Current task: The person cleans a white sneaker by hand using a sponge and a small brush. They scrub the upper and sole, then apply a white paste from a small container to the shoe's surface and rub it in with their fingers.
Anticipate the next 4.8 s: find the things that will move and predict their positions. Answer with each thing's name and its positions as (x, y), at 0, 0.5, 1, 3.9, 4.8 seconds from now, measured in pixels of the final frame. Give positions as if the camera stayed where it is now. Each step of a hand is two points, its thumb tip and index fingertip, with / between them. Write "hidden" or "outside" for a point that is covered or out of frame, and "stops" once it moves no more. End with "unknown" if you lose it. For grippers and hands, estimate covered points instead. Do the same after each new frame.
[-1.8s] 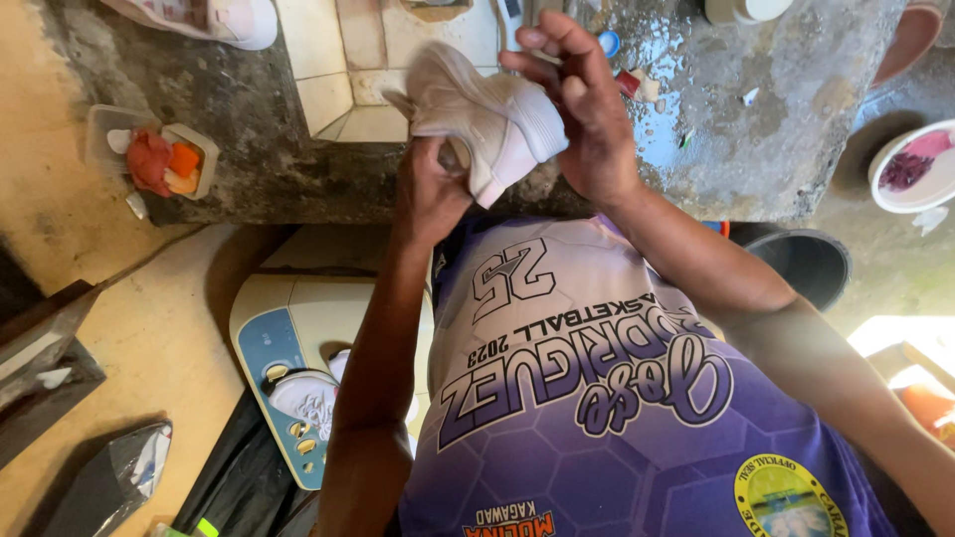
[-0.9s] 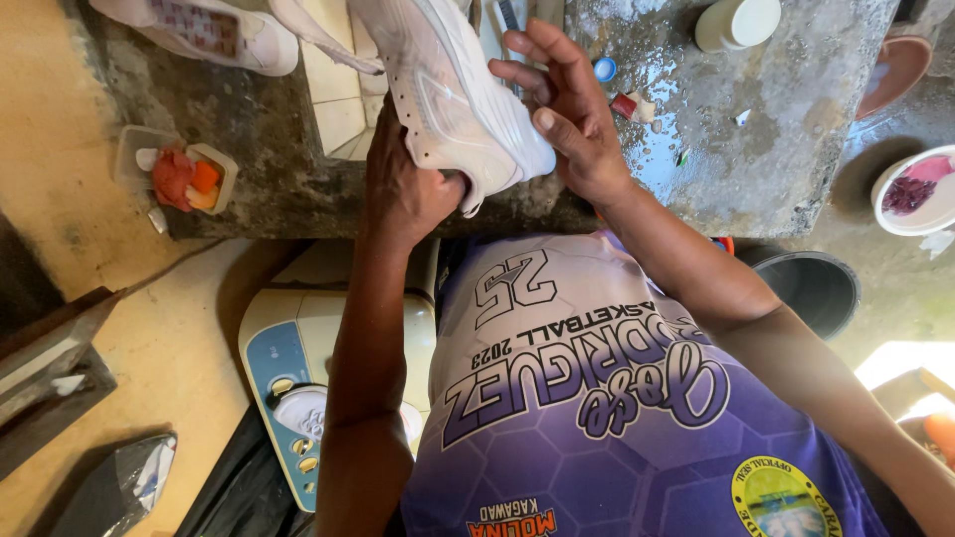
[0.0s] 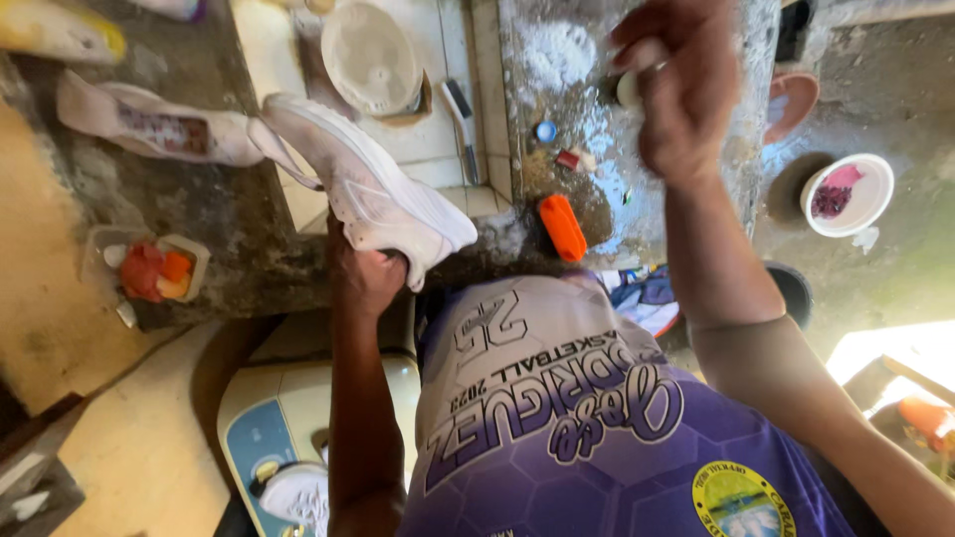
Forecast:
white sneaker: (370, 186) (351, 210) (355, 162) (397, 151) (434, 132)
left hand: (413, 243)/(394, 210) (396, 254)/(353, 212) (415, 233)/(368, 178) (436, 218)/(400, 151) (461, 214)/(425, 133)
right hand: (643, 56)/outside (598, 103)/(608, 74) (642, 66)/(673, 22) outside (494, 138)/(496, 94)

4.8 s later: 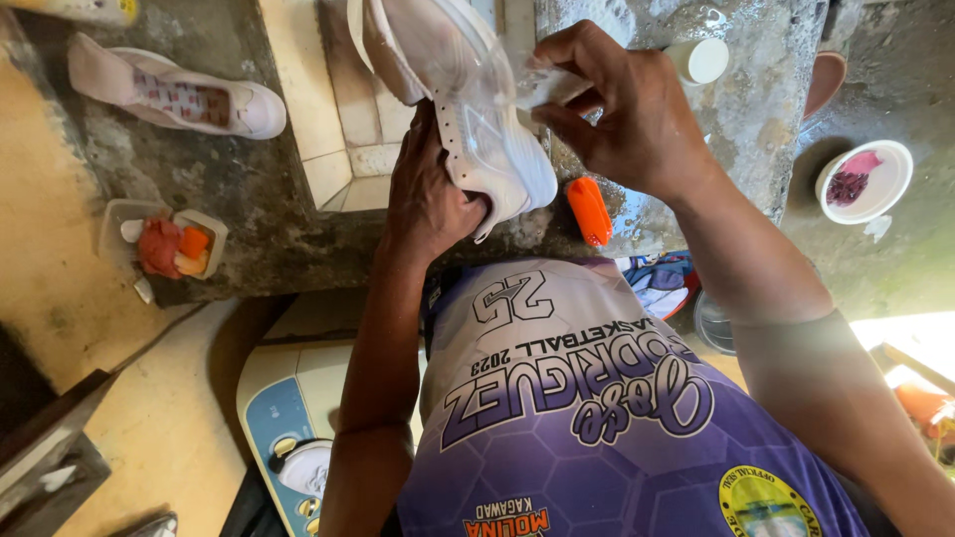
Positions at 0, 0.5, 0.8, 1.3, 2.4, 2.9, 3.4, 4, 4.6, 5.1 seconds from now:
white sneaker: (470, 107) (471, 115) (479, 120) (479, 120) (468, 105) (472, 125) (474, 119) (468, 109) (463, 114) (403, 149)
small clear plastic sachet of white paste: (549, 87) (510, 94) (512, 91) (507, 86) (523, 105) hidden hidden hidden hidden hidden
left hand: (494, 193)/(460, 108) (504, 193)/(476, 112) (505, 189)/(474, 106) (505, 191)/(473, 104) (492, 187)/(472, 110) (493, 193)/(465, 113) (500, 194)/(477, 119) (497, 202)/(476, 124) (497, 200)/(471, 121) (443, 226)/(409, 162)
right hand: (540, 111)/(548, 63) (518, 110)/(518, 80) (527, 112)/(512, 66) (523, 100)/(511, 60) (536, 114)/(537, 103) unknown

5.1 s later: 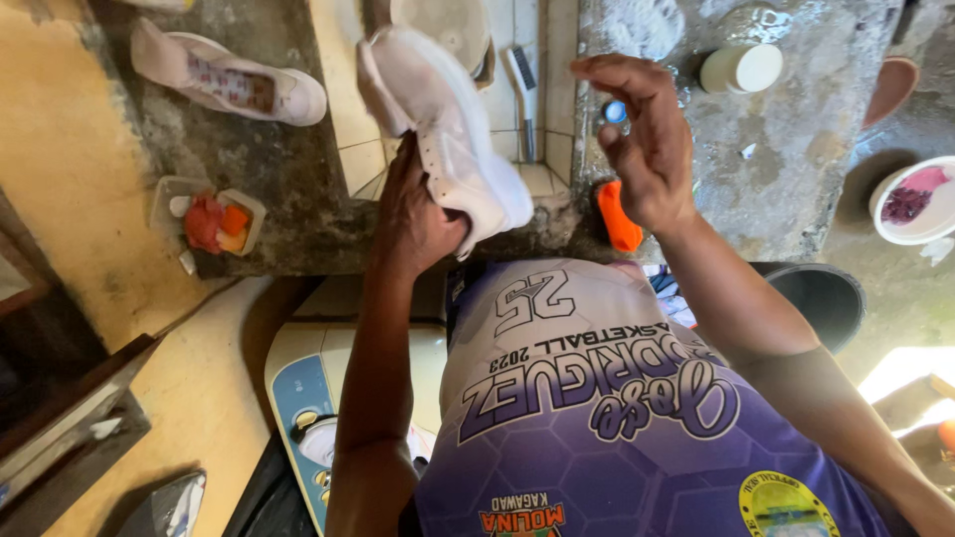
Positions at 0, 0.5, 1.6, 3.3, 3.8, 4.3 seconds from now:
white sneaker: (448, 137) (346, 227) (356, 235) stops
white sneaker: (230, 82) (230, 82) (371, 84) (491, 142) (517, 121) (532, 135)
left hand: (479, 217)/(451, 151) (376, 264)/(362, 230) (289, 41)/(314, 81) (432, 114)/(450, 91) (454, 92)/(470, 69) (482, 92)/(504, 67)
right hand: (606, 135)/(601, 89) (580, 156)/(572, 120) (544, 161)/(545, 105) unknown

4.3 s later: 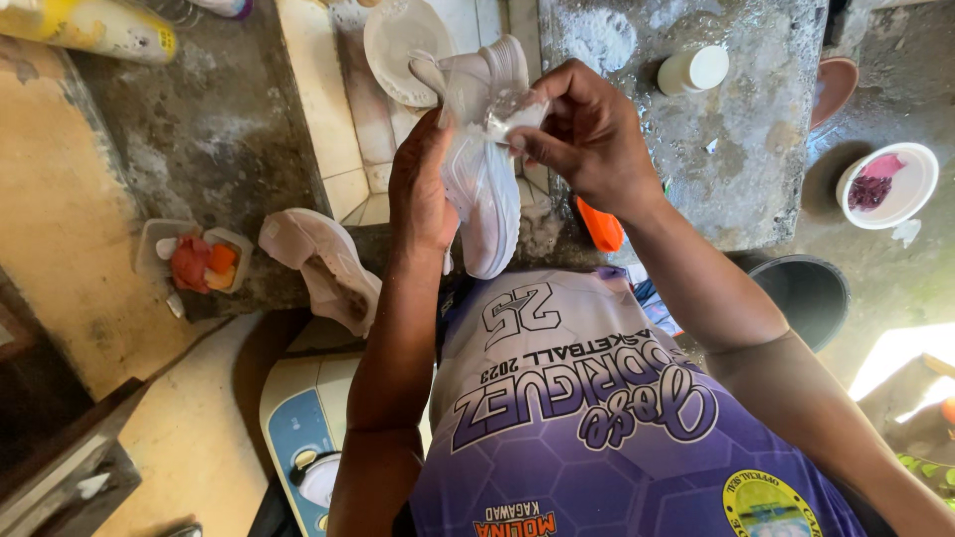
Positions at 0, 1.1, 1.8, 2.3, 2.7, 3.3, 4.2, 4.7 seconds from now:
white sneaker: (482, 157) (491, 161) (493, 160) (478, 167) (477, 164) (427, 189) (458, 167) (463, 165)
small clear plastic sachet of white paste: (516, 115) (510, 126) (527, 109) (574, 98) hidden hidden hidden hidden
left hand: (437, 122)/(458, 98) (453, 127)/(461, 132) (453, 129)/(464, 100) (432, 129)/(452, 108) (430, 129)/(448, 109) (376, 174)/(394, 145) (409, 150)/(425, 131) (412, 148)/(428, 130)
right hand: (517, 136)/(530, 107) (501, 148)/(512, 106) (523, 123)/(534, 100) (589, 104)/(598, 90) unknown

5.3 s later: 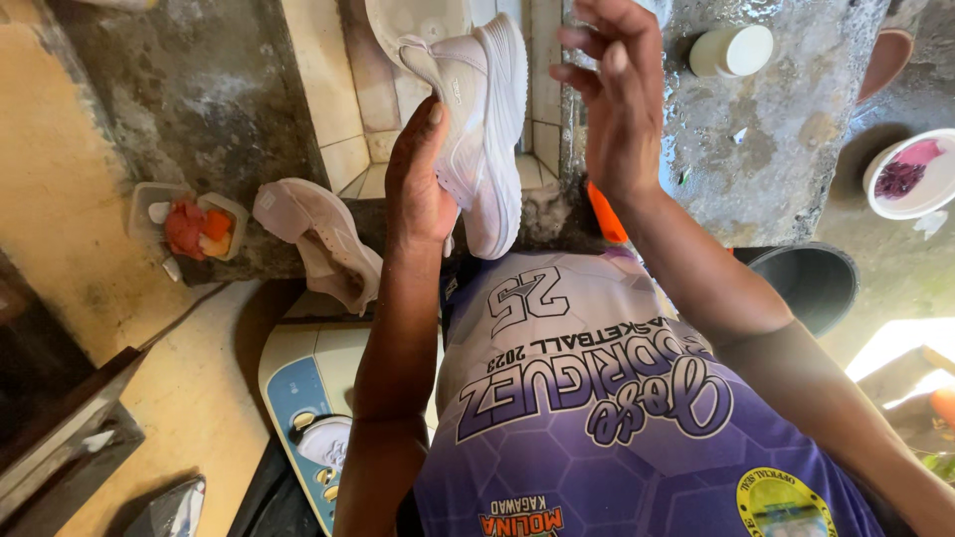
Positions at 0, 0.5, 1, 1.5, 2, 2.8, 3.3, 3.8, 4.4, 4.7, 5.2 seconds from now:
white sneaker: (479, 134) (502, 131) (490, 115) (470, 94) (464, 90) (459, 89) (456, 90) (461, 82) (472, 91) (470, 98) (469, 103)
small clear plastic sachet of white paste: hidden hidden hidden hidden hidden hidden hidden outside (536, 116) (515, 129) (522, 147)
left hand: (429, 114)/(454, 80) (445, 123)/(478, 112) (512, 168)/(494, 127) (514, 175)/(436, 91) (507, 189)/(466, 103) (492, 171)/(433, 88) (422, 162)/(411, 86) (422, 121)/(438, 90) (431, 111)/(462, 119) (427, 127)/(451, 89) (424, 124)/(444, 86)
right hand: (615, 61)/(593, 26) (544, 32)/(527, 3) (580, 65)/(546, 13) (627, 164)/(598, 93) (546, 233)/(520, 160) unknown

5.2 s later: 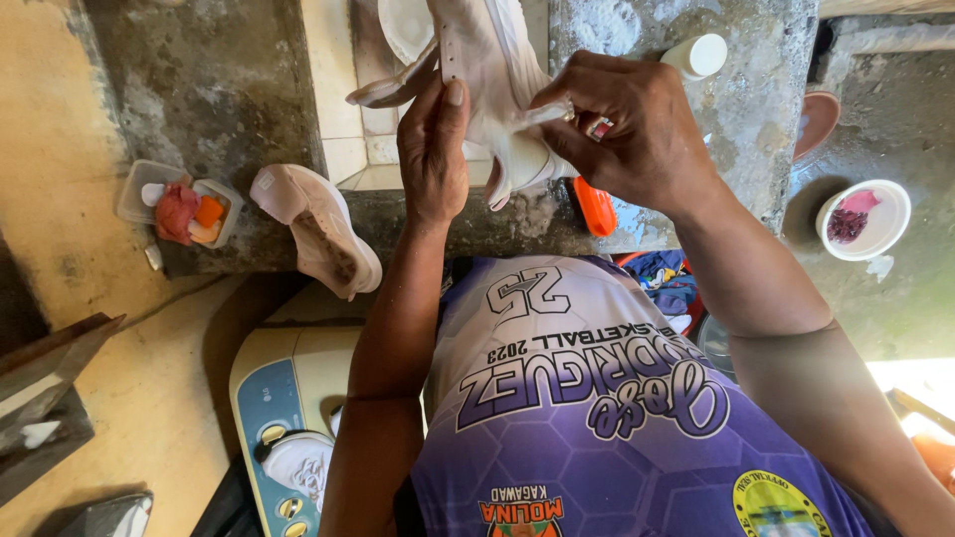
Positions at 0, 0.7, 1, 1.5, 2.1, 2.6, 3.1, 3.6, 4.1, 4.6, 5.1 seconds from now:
white sneaker: (492, 82) (495, 84) (494, 87) (503, 81) (483, 78) (468, 90) (452, 110) (485, 97) (487, 91) stops
small clear plastic sachet of white paste: (546, 113) (553, 103) (552, 111) (600, 66) (606, 81) hidden hidden hidden hidden hidden hidden
left hand: (449, 98)/(470, 66) (454, 94)/(472, 61) (453, 95)/(475, 77) (443, 85)/(458, 41) (427, 95)/(445, 51) (416, 113)/(429, 73) (413, 143)/(422, 107) (437, 102)/(460, 91) (437, 95)/(465, 73) (429, 87)/(447, 55) (434, 84)/(457, 58)
right hand: (544, 129)/(538, 109) (541, 121)/(553, 94) (545, 132)/(553, 111) (632, 71)/(627, 73) (631, 102)/(636, 98) unknown

